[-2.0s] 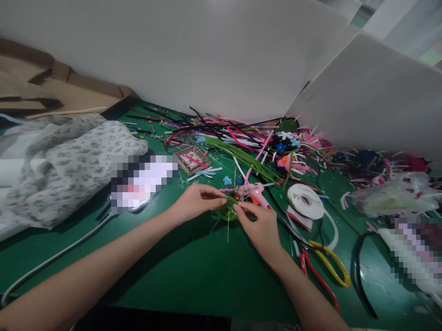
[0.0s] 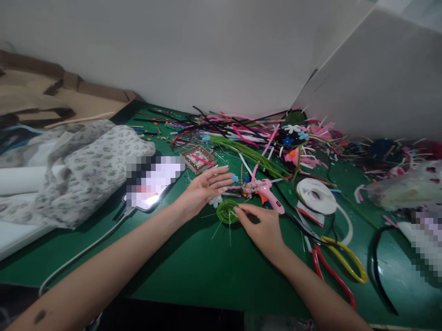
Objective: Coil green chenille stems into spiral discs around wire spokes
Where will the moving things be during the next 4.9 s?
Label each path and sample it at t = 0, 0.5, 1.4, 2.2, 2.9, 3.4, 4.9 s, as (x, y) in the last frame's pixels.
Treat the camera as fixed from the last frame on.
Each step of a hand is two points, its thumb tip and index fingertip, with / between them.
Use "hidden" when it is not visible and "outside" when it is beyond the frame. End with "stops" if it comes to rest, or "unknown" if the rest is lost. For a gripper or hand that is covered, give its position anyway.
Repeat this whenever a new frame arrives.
green chenille spiral disc with wire spokes: (228, 211) (244, 197) (255, 189) (238, 192) (232, 201) (225, 210) (226, 208)
left hand: (227, 191)/(228, 171) (230, 185)/(230, 177) (241, 204)/(238, 197) (236, 206)/(233, 188) (215, 185)/(222, 176) (216, 191)/(219, 178) (218, 188)/(224, 194)
right hand: (239, 209)/(234, 209) (253, 198)/(250, 195) (265, 191)/(261, 190) (247, 193)/(246, 193) (237, 198)/(234, 200) (231, 206)/(228, 208) (236, 206)/(237, 211)

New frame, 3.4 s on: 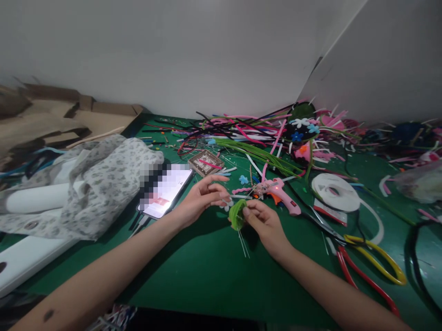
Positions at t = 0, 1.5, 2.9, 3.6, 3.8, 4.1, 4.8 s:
left hand: (226, 195)/(228, 181) (227, 191)/(235, 197) (232, 202)/(235, 203) (229, 195)/(230, 198) (229, 196)/(230, 190) (227, 195)/(225, 181) (228, 196)/(224, 183)
right hand: (243, 209)/(240, 212) (248, 209)/(250, 214) (243, 214)/(246, 220) stops

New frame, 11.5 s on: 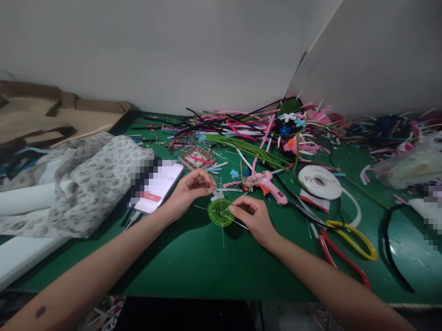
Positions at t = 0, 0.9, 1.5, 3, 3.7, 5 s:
green chenille spiral disc with wire spokes: (222, 212) (221, 212) (222, 210) (213, 182) (219, 194) (221, 197)
pink hot glue gun: (265, 181) (265, 181) (265, 181) (260, 181) (258, 175) (253, 181)
left hand: (214, 191)/(210, 183) (216, 186)/(217, 174) (216, 182)/(217, 178) (209, 180)/(207, 174) (215, 190)/(215, 184) (219, 194)/(219, 187)
right hand: (230, 208)/(233, 213) (229, 207)/(233, 213) (230, 205)/(232, 211) (257, 187)/(262, 168) (255, 182)/(266, 164) (250, 187)/(256, 175)

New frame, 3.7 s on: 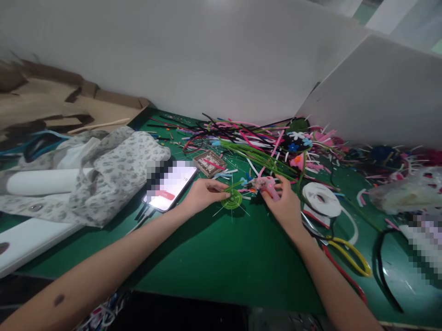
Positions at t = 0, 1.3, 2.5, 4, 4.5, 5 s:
green chenille spiral disc with wire spokes: (232, 199) (234, 202) (234, 201) (234, 203) (235, 207) (228, 187)
right hand: (265, 191)/(276, 176) (261, 196)/(267, 185) (259, 196)/(269, 188) (259, 197)/(269, 189) (259, 194)/(268, 189) (260, 195)/(263, 188)

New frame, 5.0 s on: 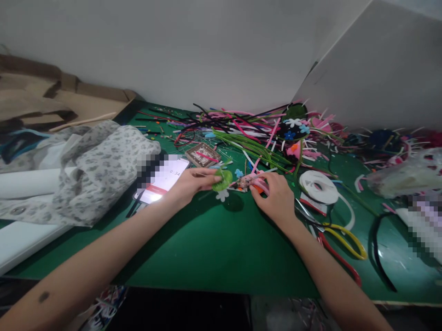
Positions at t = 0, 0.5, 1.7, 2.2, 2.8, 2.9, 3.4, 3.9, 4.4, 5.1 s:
green chenille spiral disc with wire spokes: (222, 180) (224, 184) (228, 194) (228, 194) (228, 194) (228, 194) (228, 194) (228, 193) (229, 199) (228, 195)
left hand: (220, 180)/(218, 174) (222, 182)/(220, 176) (227, 192)/(226, 181) (227, 191)/(226, 182) (227, 191)/(226, 182) (227, 190)/(226, 182) (227, 190)/(226, 183) (226, 189)/(226, 184) (228, 194)/(229, 188) (226, 190)/(226, 186)
right hand: (254, 187)/(258, 179) (255, 189)/(261, 174) (257, 187)/(261, 175) (257, 187)/(261, 176) (256, 187)/(262, 176) (256, 188)/(262, 176) (256, 188)/(262, 176) (256, 186)/(264, 177) (252, 190)/(244, 185) (242, 196)/(236, 192)

